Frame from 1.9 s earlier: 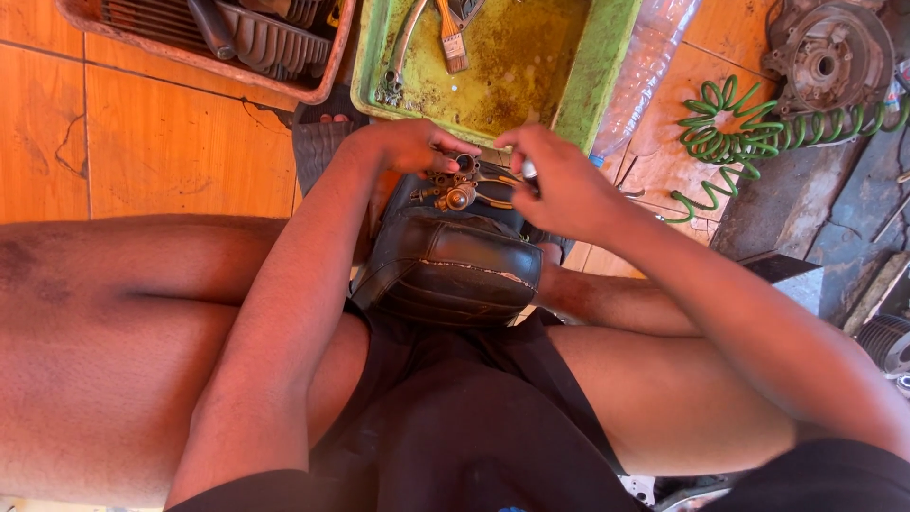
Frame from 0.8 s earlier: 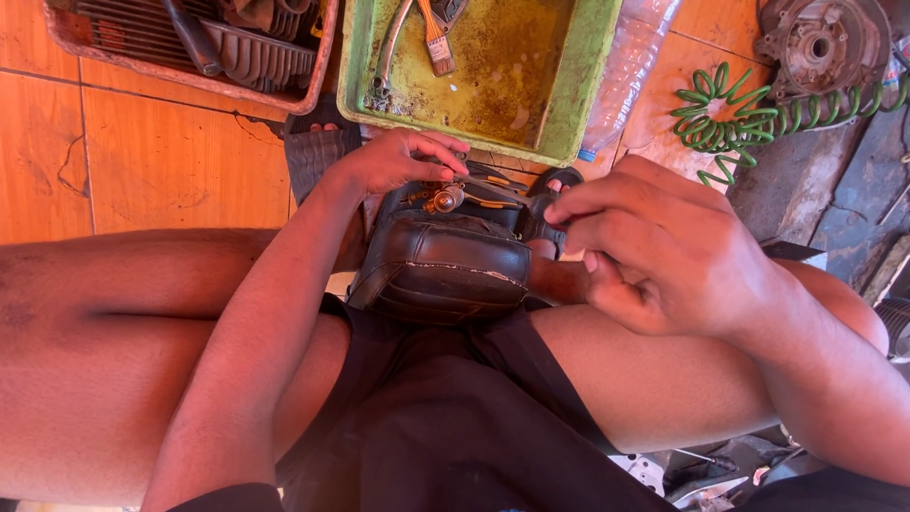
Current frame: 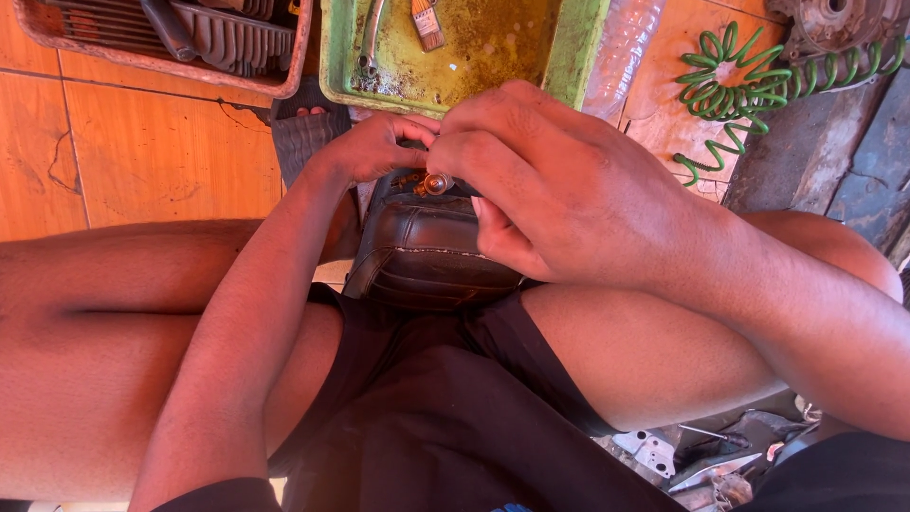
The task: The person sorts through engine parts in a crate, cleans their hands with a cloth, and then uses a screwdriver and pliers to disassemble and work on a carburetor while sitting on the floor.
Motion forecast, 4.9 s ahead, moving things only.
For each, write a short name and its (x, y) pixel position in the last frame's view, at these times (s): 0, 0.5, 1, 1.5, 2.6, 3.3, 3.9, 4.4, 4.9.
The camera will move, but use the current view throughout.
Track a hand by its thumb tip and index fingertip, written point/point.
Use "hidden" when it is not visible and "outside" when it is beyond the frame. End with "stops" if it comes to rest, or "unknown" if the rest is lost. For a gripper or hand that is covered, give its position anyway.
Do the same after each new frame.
grey metal carburetor: (434, 179) (413, 147) (429, 165) (433, 166) (435, 173) (429, 175) (429, 177) (428, 178) (419, 180)
left hand: (436, 163)/(444, 160) (436, 162)/(448, 155) (425, 139)/(447, 141) (413, 167)/(441, 147) (435, 163)/(446, 160) stops
right hand: (498, 174)/(443, 160) (481, 185)/(436, 180) (490, 190)/(442, 184) (458, 169)/(455, 188) (520, 179)/(471, 167) (509, 197)/(477, 184) (483, 184)/(482, 205) (455, 190)/(445, 203) (474, 173)/(467, 208)

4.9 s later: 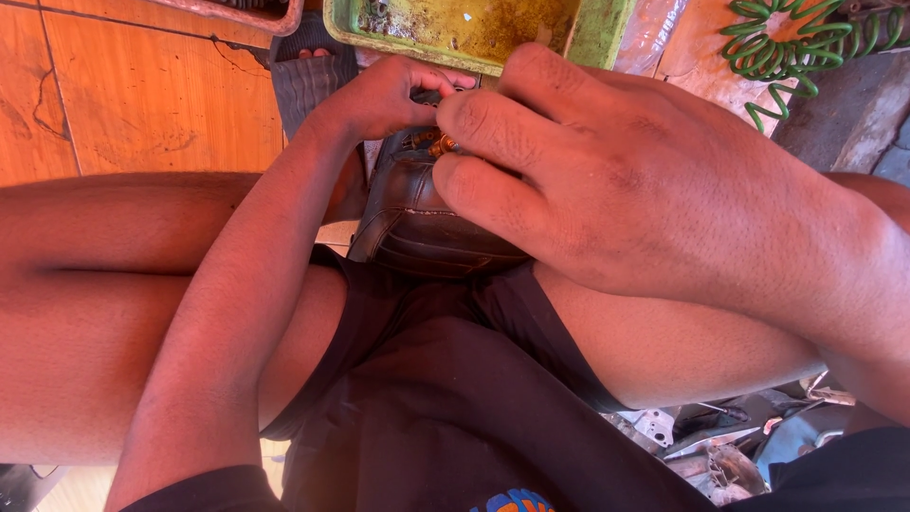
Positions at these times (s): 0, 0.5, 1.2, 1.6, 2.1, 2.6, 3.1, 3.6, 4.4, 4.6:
grey metal carburetor: (435, 137) (430, 105) (428, 102) (428, 105) (427, 103) (440, 118) (446, 128) (451, 121) stops
left hand: (457, 120)/(466, 110) (459, 118)/(465, 113) (463, 118)/(468, 110) (460, 127)/(476, 96) (460, 123)/(464, 112) (448, 126)/(458, 115) (449, 129)/(462, 119) (448, 127)/(462, 120) (466, 126)/(464, 72) (469, 130)/(469, 71)
right hand: (515, 126)/(505, 169) (534, 126)/(522, 173) (528, 123)/(513, 166) (516, 113)/(512, 166) (520, 127)/(503, 175) (537, 129)/(524, 176) (538, 118)/(523, 142) (578, 150)/(549, 129) (574, 14)/outside outside

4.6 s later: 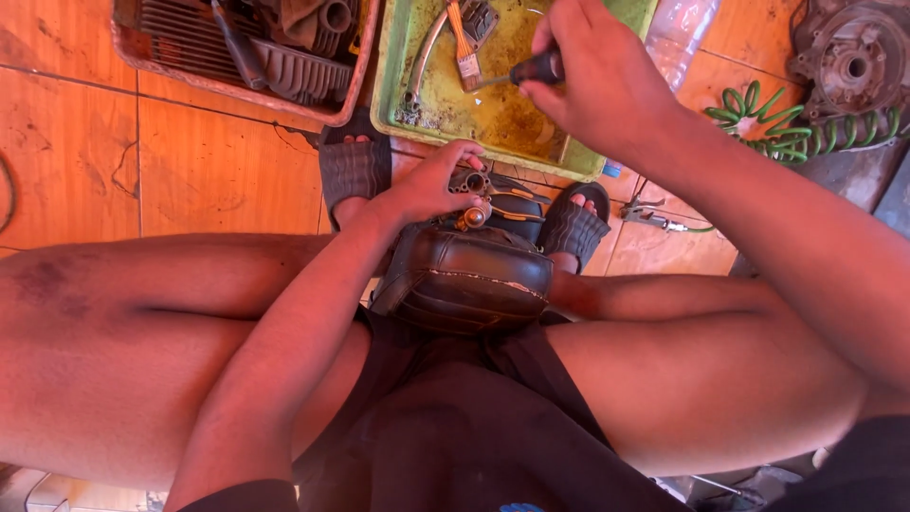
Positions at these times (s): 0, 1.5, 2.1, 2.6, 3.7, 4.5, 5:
grey metal carburetor: (471, 195) (490, 94) (578, 92) (605, 95) (680, 15) (731, 25) (611, 40)
black-handled screwdriver: (529, 70) outside stops
yellow and black pliers: (512, 205) (512, 205) (593, 198) (705, 188) (702, 259) (699, 289) (685, 257)
left hand: (480, 202)/(482, 155) (468, 55)/(523, 47) (533, 28)/(586, 3) (634, 28)/outside (685, 29)/outside (732, 49)/outside (588, 59)/outside
right hand: (531, 84)/(545, 45) (513, 103)/(513, 99) (495, 212)/(499, 199) (747, 254)/(778, 253) (814, 290)/(702, 278) (808, 274)/(708, 325) (739, 296)/(749, 294)

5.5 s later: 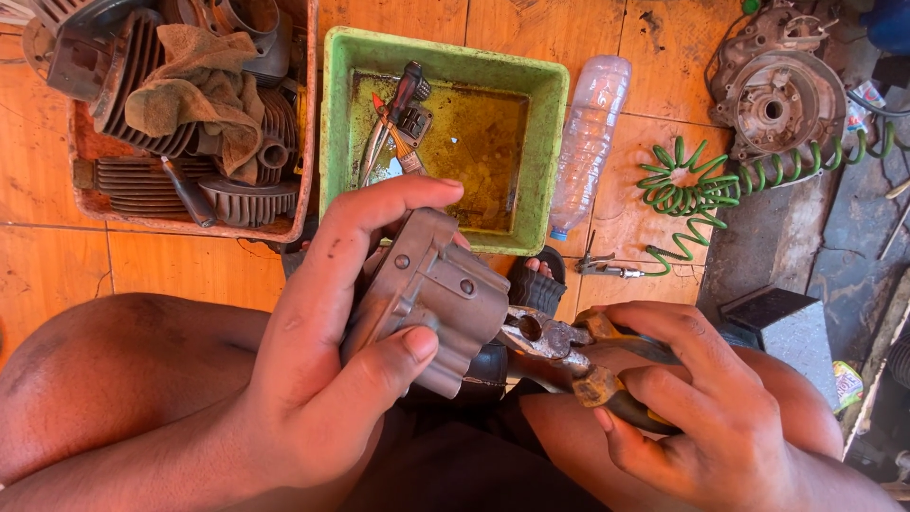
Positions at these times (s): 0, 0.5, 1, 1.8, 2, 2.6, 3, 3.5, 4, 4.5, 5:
grey metal carburetor: (432, 302) (437, 313) (437, 344) (437, 372) (419, 343) (408, 303) (392, 297) (385, 297) (385, 298) (379, 306) (372, 368)
yellow and black pliers: (586, 358) (585, 366) (590, 390) (602, 423) (595, 400) (580, 354) (571, 339) (574, 353) (564, 342) (562, 350) (570, 373)
left hand: (421, 334)/(446, 191) (427, 346)/(451, 207) (420, 383)/(458, 247) (411, 406)/(469, 272) (397, 381)/(443, 234) (397, 335)/(417, 200) (381, 328)/(402, 199) (372, 331)/(394, 197) (373, 330)/(391, 198) (368, 339)/(388, 206) (349, 412)/(412, 262)
right hand: (603, 406)/(630, 401) (598, 413)/(625, 403) (603, 430)/(598, 389) (637, 454)/(581, 428) (614, 453)/(604, 427) (588, 380)/(625, 390) (592, 375)/(595, 364) (591, 374)/(602, 391) (572, 390)/(605, 376) (567, 400)/(601, 378) (577, 430)/(611, 399)

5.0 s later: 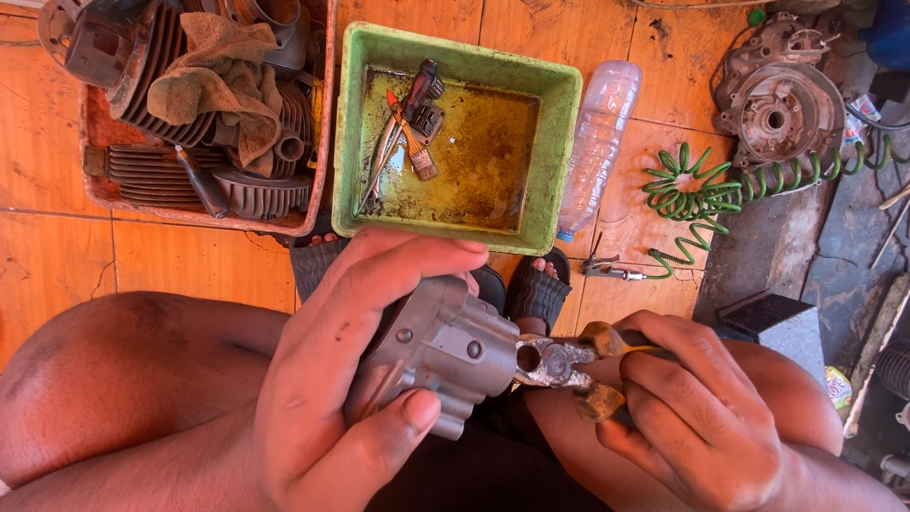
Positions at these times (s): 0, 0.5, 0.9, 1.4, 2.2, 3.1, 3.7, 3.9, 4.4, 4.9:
grey metal carburetor: (438, 356) (451, 388) (457, 405) (425, 322) (433, 297) (422, 302) stops
yellow and black pliers: (590, 370) (596, 418) (602, 456) (625, 480) (606, 331) (585, 340) (592, 330) (593, 325) (585, 334) (584, 339)
left hand: (424, 397)/(469, 254) (414, 428)/(483, 263) (419, 449)/(499, 277) (372, 329)/(460, 169) (404, 308)/(448, 168) (402, 300)/(438, 180) (394, 294)/(430, 182) stops
right hand: (601, 426)/(632, 396) (607, 446)/(595, 436) (638, 473)/(576, 430) outside/(639, 489) (621, 370)/(632, 335) (626, 357)/(612, 348) (618, 331)/(624, 325) (613, 324)/(616, 333) (623, 332)/(602, 340) (616, 342)/(607, 343)

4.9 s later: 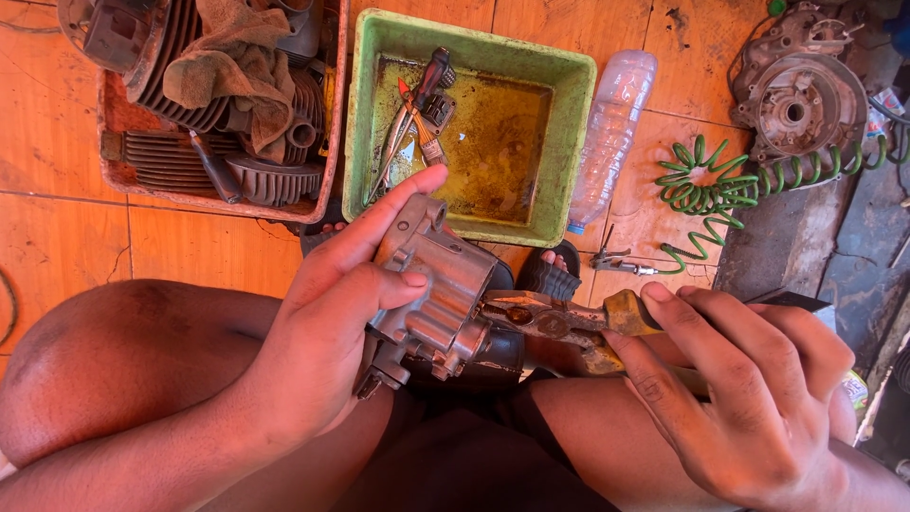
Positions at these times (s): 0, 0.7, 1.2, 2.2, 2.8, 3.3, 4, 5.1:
grey metal carburetor: (431, 290) (429, 291) (432, 288) (421, 293) (424, 299) (420, 296) (396, 278) (242, 284)
yellow and black pliers: (597, 329) (616, 335) (606, 319) (622, 355) (608, 352) (585, 357) (506, 304) (383, 329)
left hand: (409, 284)/(446, 168) (410, 311)/(433, 157) (408, 296)/(434, 161) (393, 326)/(408, 152) (396, 326)/(421, 164) (392, 323)/(420, 161) (333, 258)/(400, 186) (160, 241)/(272, 193)
right hand: (631, 331)/(621, 332) (636, 380)/(636, 337) (627, 361)/(627, 327) (631, 394)/(637, 338) (635, 355)/(666, 328) (631, 359)/(651, 338) (509, 307)/(509, 259) (451, 173)/(445, 171)

